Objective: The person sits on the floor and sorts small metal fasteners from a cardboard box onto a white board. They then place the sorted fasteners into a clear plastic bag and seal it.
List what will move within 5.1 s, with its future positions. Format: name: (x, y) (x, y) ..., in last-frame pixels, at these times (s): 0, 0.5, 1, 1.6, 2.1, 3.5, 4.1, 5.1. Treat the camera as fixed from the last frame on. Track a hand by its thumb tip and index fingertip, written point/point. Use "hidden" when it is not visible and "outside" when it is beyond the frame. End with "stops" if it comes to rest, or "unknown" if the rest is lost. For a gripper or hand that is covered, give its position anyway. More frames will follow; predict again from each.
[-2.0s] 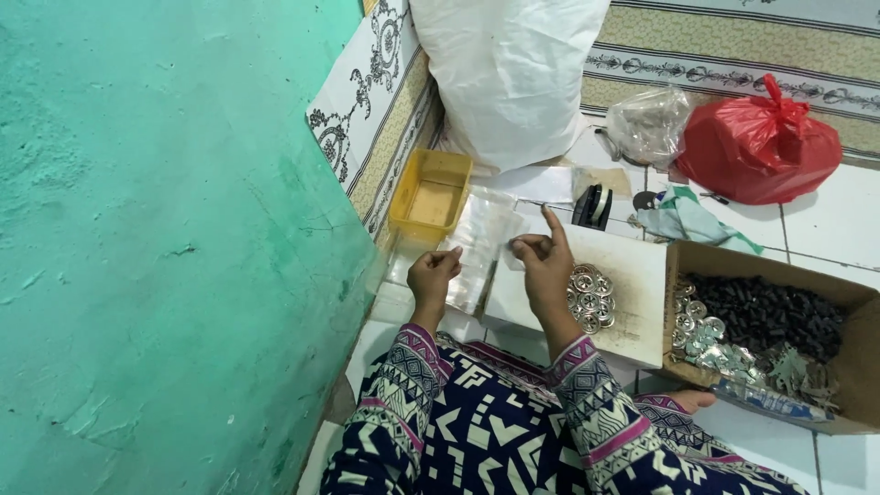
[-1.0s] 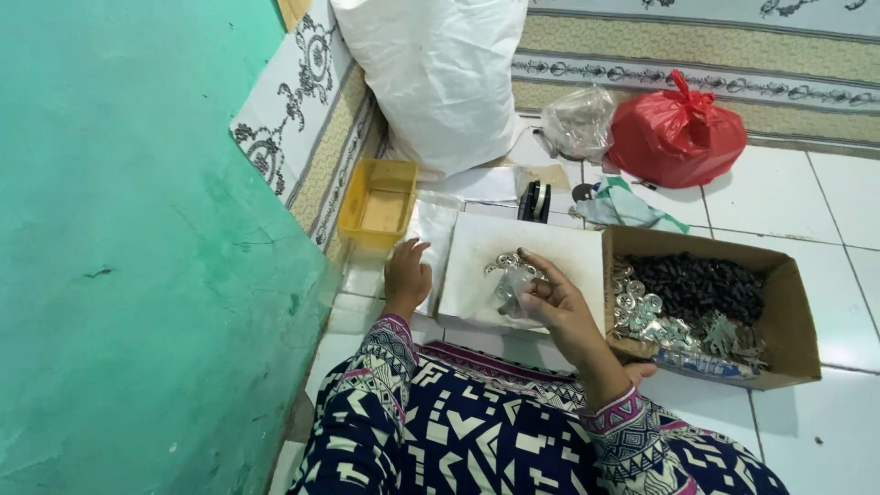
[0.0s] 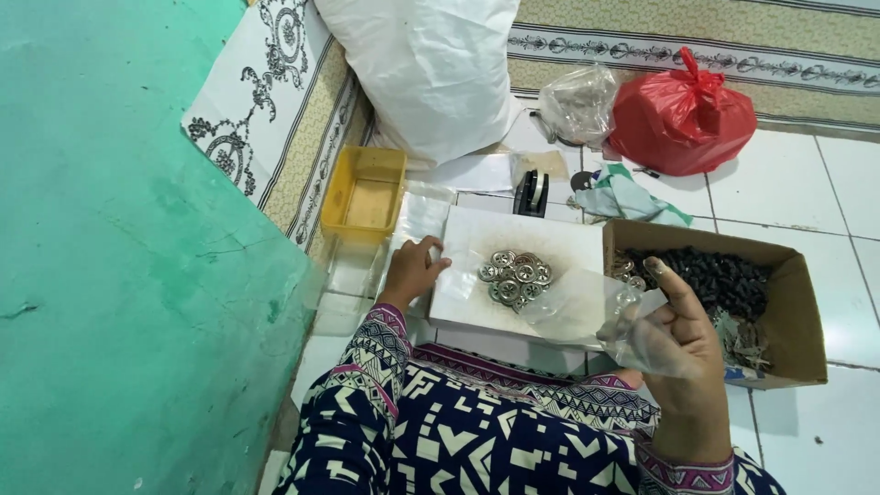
small clear plastic bag: (598, 316) (549, 333) (530, 353) (530, 330) (532, 311) (517, 309) (531, 349) (433, 277)
left hand: (448, 263)/(442, 250) (425, 244)/(415, 248) (545, 366)/(535, 281) (512, 302)/(495, 287) (534, 341)/(514, 334) (511, 338)/(499, 323) (542, 377)/(533, 344) (442, 293)/(451, 281)
right hand: (639, 330)/(655, 266) (569, 336)/(567, 273) (549, 348)/(552, 270) (555, 347)/(576, 271) (533, 341)/(552, 286) (528, 334)/(560, 284) (529, 340)/(565, 280) (532, 298)/(566, 251)

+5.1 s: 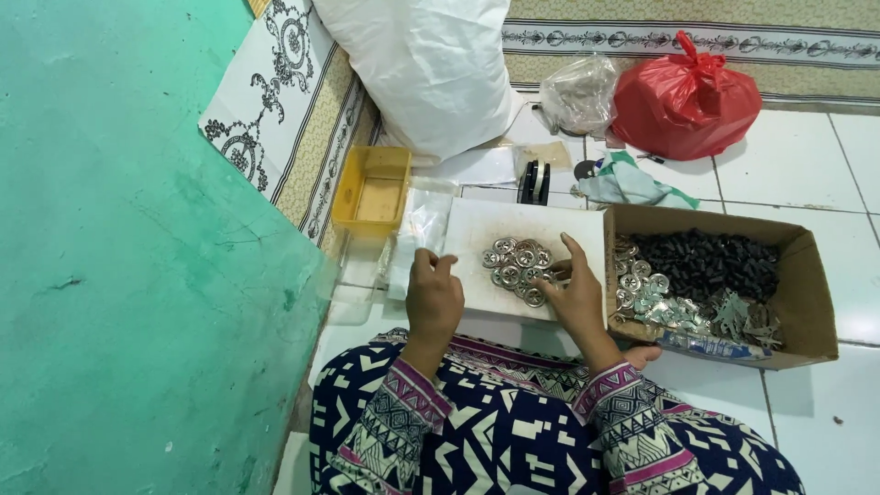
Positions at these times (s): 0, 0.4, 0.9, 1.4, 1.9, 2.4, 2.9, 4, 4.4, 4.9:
small clear plastic bag: (435, 264) (498, 273) (505, 278) (512, 280) (513, 277) (511, 272) (510, 265) (510, 257) (513, 259) (505, 279)
bunch of round silver fasteners: (520, 268) (520, 268) (523, 262) (525, 259) (531, 258) (538, 258) (542, 253) (523, 243) stops
left hand: (443, 278)/(452, 267) (488, 288)/(490, 270) (496, 298)/(497, 283) (507, 297)/(506, 282) (506, 290)/(505, 283) (502, 292)/(501, 278) (504, 277)/(503, 258) (516, 272)/(506, 235) (524, 275)/(515, 234) (507, 258)/(507, 255)
right hand: (533, 282)/(565, 235) (532, 295)/(547, 248) (538, 288)/(586, 233) (541, 272)/(576, 238) (550, 260)/(580, 241) (571, 267)/(596, 241) (564, 256)/(595, 218) (518, 255)/(532, 209) (526, 252)/(545, 208) (504, 282)/(505, 229)

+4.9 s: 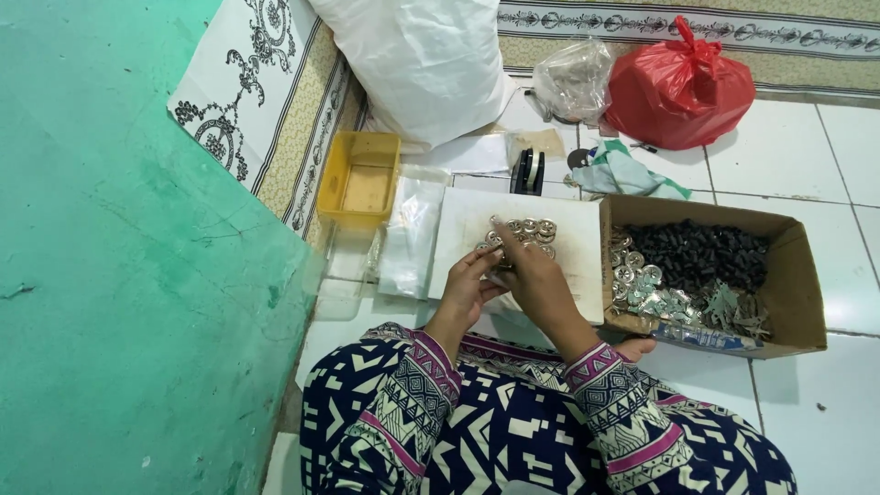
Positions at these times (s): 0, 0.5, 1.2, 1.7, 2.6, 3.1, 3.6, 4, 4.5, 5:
small clear plastic bag: (498, 275) (503, 275) (505, 278) (502, 258) (486, 262) (495, 267) (494, 268) (495, 278) (496, 270) (498, 277)
left hand: (500, 253)/(499, 250) (497, 262)/(494, 252) (507, 267)/(508, 250) (502, 251)/(494, 225) (472, 265)/(464, 265) (488, 278)/(486, 266) (484, 267)/(484, 270) (486, 266)/(485, 272) (495, 269)/(486, 277) (480, 278)/(474, 266)
right hand: (497, 278)/(499, 224) (516, 271)/(539, 211) (514, 266)/(535, 216) (511, 241)/(505, 204) (514, 268)/(527, 232) (521, 275)/(530, 236) (535, 251)/(557, 214) (501, 278)/(496, 219) (503, 264)/(513, 209) (518, 246)/(530, 210)

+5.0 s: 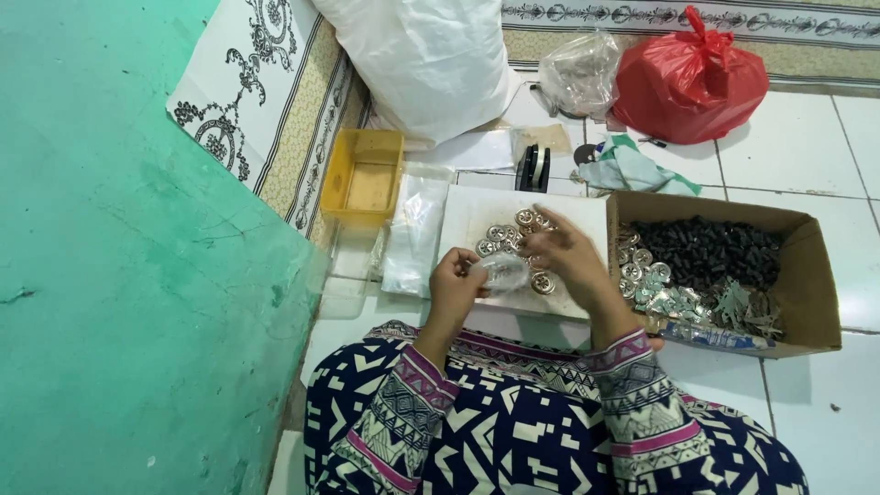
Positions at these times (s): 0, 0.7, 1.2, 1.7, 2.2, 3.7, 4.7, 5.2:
bunch of round silver fasteners: (520, 242) (520, 242) (513, 236) (516, 235) (538, 238) (500, 243) (500, 243) (532, 254)
left hand: (485, 275)/(479, 263) (483, 263)/(477, 250) (518, 273)/(498, 259) (515, 266)/(498, 253) (492, 245)/(492, 250) (481, 274)/(479, 258) (482, 266)/(475, 260) (496, 257)/(493, 258)
right hand: (523, 243)/(535, 206) (538, 241)/(556, 210) (528, 248)/(535, 212) (533, 253)/(541, 216) (559, 237)/(584, 201) (521, 251)/(520, 191) (493, 261)/(490, 232) (523, 247)/(529, 214)

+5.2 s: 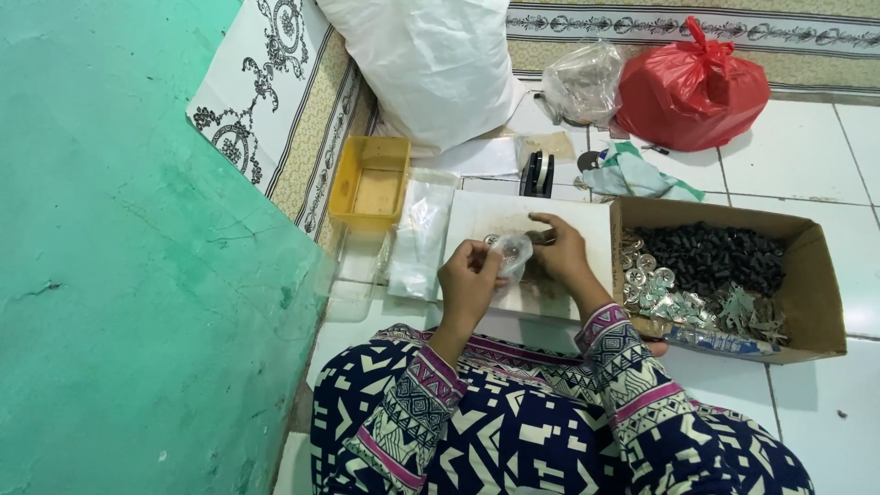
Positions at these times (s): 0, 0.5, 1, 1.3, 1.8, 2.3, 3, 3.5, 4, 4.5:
small clear plastic bag: (507, 260) (499, 270) (495, 278) (498, 267) (509, 262) (497, 265) (493, 268) (484, 276) (485, 275) (491, 270)
bunch of round silver fasteners: (533, 253) (535, 257) (497, 254) (521, 258) (521, 258) (518, 252) (511, 248) (486, 279) (486, 284) (494, 268)
left hand: (499, 256)/(496, 258) (494, 248)/(491, 253) (482, 245)/(482, 248) (484, 246)/(484, 245) (504, 249)/(503, 247) (486, 246)/(484, 247) (479, 243)/(477, 245) (466, 240)/(467, 240) (469, 239)/(470, 239) (479, 273)/(471, 266)
right hand: (525, 249)/(531, 216) (522, 239)/(531, 179) (508, 259)/(482, 206) (543, 252)/(536, 207) (518, 276)/(517, 241) (528, 267)/(529, 232) (516, 249)/(515, 187) (490, 257)/(471, 206) (481, 243)/(486, 180) (502, 264)/(503, 209)

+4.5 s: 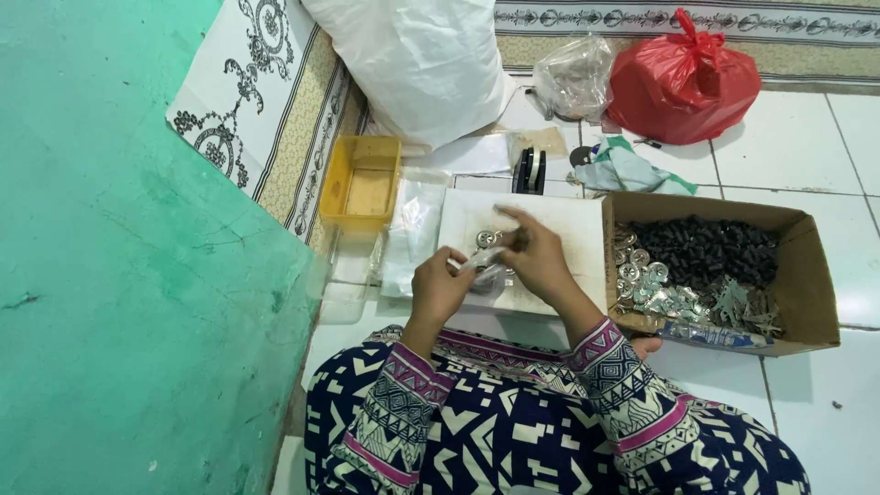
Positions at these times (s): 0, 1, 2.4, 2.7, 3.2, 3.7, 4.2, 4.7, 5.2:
small clear plastic bag: (485, 269) (492, 266) (484, 271) (467, 267) (470, 265) (491, 262) (494, 271) (486, 276) (468, 260)
bunch of round silver fasteners: (488, 268) (492, 269) (489, 277) (502, 261) (469, 272) (487, 269) (492, 288) (485, 286) (466, 278)
left hand: (474, 273)/(465, 266) (487, 262)/(484, 260) (477, 257)/(464, 241) (459, 251)/(456, 247) (461, 245)/(461, 246) (487, 251)/(480, 234) (492, 263)/(483, 236) (486, 250)/(483, 223) (453, 244)/(453, 220)
right hand: (497, 263)/(496, 208) (504, 262)/(508, 258) (496, 240)/(472, 188) (523, 270)/(518, 241) (494, 269)/(482, 241) (503, 270)/(507, 263) (533, 261)/(531, 243) (497, 261)/(472, 223) (481, 277)/(475, 269)

